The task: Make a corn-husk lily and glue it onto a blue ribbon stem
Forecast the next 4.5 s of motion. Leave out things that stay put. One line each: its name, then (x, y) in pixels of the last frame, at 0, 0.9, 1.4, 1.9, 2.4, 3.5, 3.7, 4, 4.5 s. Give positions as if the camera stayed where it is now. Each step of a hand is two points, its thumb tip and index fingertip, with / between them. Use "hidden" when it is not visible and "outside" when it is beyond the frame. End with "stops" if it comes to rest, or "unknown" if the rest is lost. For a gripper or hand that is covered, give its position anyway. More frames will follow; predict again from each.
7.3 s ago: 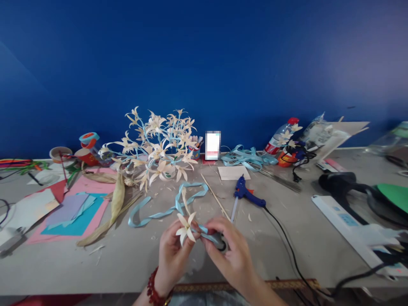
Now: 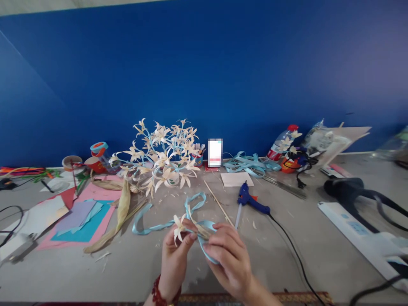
corn-husk lily on a stem: (180, 227) (173, 230) (171, 222) (171, 260) (173, 256) (173, 234) (172, 235) (157, 240) (158, 247)
light blue ribbon: (205, 244) (202, 254) (199, 258) (204, 272) (206, 280) (198, 245) (197, 249) (197, 256) (197, 262)
left hand: (194, 233)/(193, 231) (191, 232)/(190, 233) (186, 226)/(182, 225) (190, 254)/(193, 256) (192, 255)/(191, 256) (192, 234)/(191, 233) (191, 233)/(189, 234) (176, 235)/(175, 237) (177, 240)/(177, 242)
right hand: (210, 251)/(204, 253) (217, 273)/(208, 270) (216, 280)/(207, 265) (212, 250)/(203, 253) (210, 255)/(205, 260) (209, 260)/(203, 265) (201, 274)/(195, 270) (227, 263)/(223, 262) (226, 231)/(220, 231)

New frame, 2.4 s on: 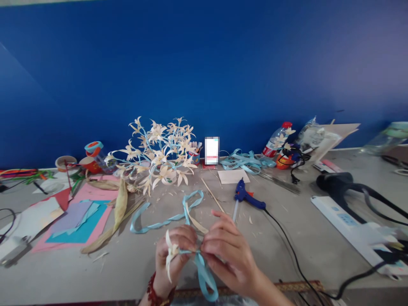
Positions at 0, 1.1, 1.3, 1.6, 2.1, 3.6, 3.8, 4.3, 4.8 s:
corn-husk lily on a stem: (171, 252) (171, 230) (171, 232) (155, 237) (156, 243) (162, 223) (166, 221) (163, 230) (177, 231)
light blue ribbon: (204, 274) (196, 241) (195, 244) (195, 252) (195, 257) (200, 240) (201, 242) (201, 240) (204, 248)
black-handled scissors: (217, 239) (217, 239) (217, 239) (217, 239) (217, 239) hidden (241, 266) (238, 252) (214, 229)
narrow corn-husk strip: (198, 224) (198, 224) (198, 224) (198, 224) (201, 224) (214, 190) stops
left hand: (190, 250)/(189, 252) (190, 230)/(189, 230) (189, 229)/(188, 230) (174, 231)/(174, 233) (175, 236)/(175, 239) (178, 221)/(178, 224) (184, 223)/(183, 225) (180, 224)/(181, 228) (191, 229)/(193, 230)
right hand: (207, 250)/(203, 255) (206, 255)/(201, 259) (199, 268)/(193, 264) (224, 257)/(221, 256) (224, 226)/(218, 226) unknown

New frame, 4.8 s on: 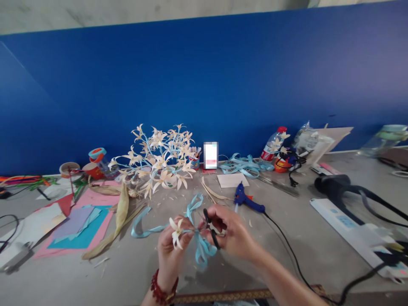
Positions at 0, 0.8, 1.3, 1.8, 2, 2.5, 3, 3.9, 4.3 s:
corn-husk lily on a stem: (177, 232) (176, 236) (179, 242) (177, 254) (179, 252) (181, 252) (194, 244) (199, 252) (199, 250)
light blue ribbon: (203, 249) (201, 253) (202, 256) (203, 263) (204, 261) (205, 252) (201, 236) stops
black-handled scissors: (211, 228) (204, 220) (201, 223) (194, 238) (194, 234) (202, 218) (215, 264) (209, 256) (207, 254)
left hand: (191, 231)/(192, 231) (192, 238)/(190, 239) (191, 236)/(193, 234) (192, 236)/(194, 239) (196, 242)/(198, 242) (195, 234)/(195, 233) (190, 223)/(189, 225) (196, 232)/(195, 234) (195, 230)/(194, 232)
right hand: (204, 232)/(205, 225) (202, 243)/(201, 227) (205, 242)/(203, 231) (205, 244)/(200, 237) (204, 241)/(198, 234) (202, 228)/(201, 217) (214, 278)/(223, 282) (205, 267)/(209, 268) (204, 259)/(206, 265)

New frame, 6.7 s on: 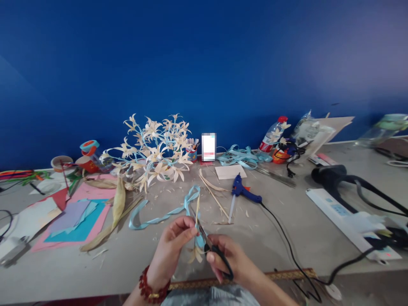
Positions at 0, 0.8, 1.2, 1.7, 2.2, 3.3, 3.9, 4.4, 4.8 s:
corn-husk lily on a stem: (196, 252) (188, 244) (188, 238) (186, 235) (185, 231) (190, 209) (185, 206) stops
light blue ribbon: (199, 238) (195, 243) (195, 245) (193, 245) (190, 242) (194, 245) (193, 240) stops
black-handled scissors: (208, 246) (217, 224) (217, 233) (219, 230) (210, 246) stops
left hand: (197, 227)/(195, 231) (191, 222)/(190, 226) (196, 217)/(194, 219) (196, 217)/(193, 219) (192, 216)/(192, 218) (194, 223)/(195, 219) (196, 212)/(196, 214) stops
right hand: (208, 255)/(209, 258) (213, 233)/(220, 227) (221, 240)/(220, 228) (224, 236)/(216, 226) (200, 222)/(201, 223) (204, 223)/(205, 218) (199, 218)/(202, 217) (199, 217)/(201, 217) (198, 217)/(198, 219)

